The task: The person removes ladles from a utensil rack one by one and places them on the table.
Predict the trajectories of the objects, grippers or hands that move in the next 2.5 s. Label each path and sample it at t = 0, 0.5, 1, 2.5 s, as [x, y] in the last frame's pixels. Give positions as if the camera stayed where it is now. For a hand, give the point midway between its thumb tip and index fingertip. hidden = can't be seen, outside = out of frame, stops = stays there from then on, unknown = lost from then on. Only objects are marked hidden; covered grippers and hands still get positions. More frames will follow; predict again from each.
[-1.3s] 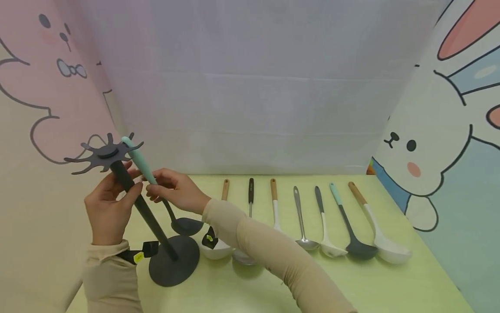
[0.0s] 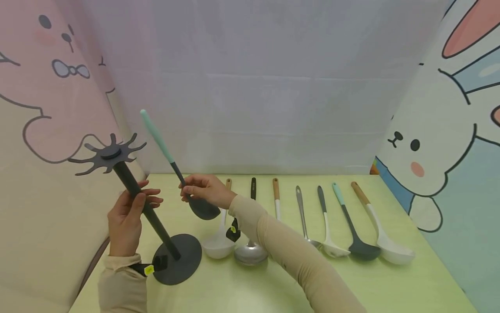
dark ladle with mint green handle: [177, 171] [200, 164] [199, 191] [202, 216]
left hand: [145, 187] [140, 191] [126, 193] [118, 196]
right hand: [180, 190] [193, 176] [193, 198] [198, 225]

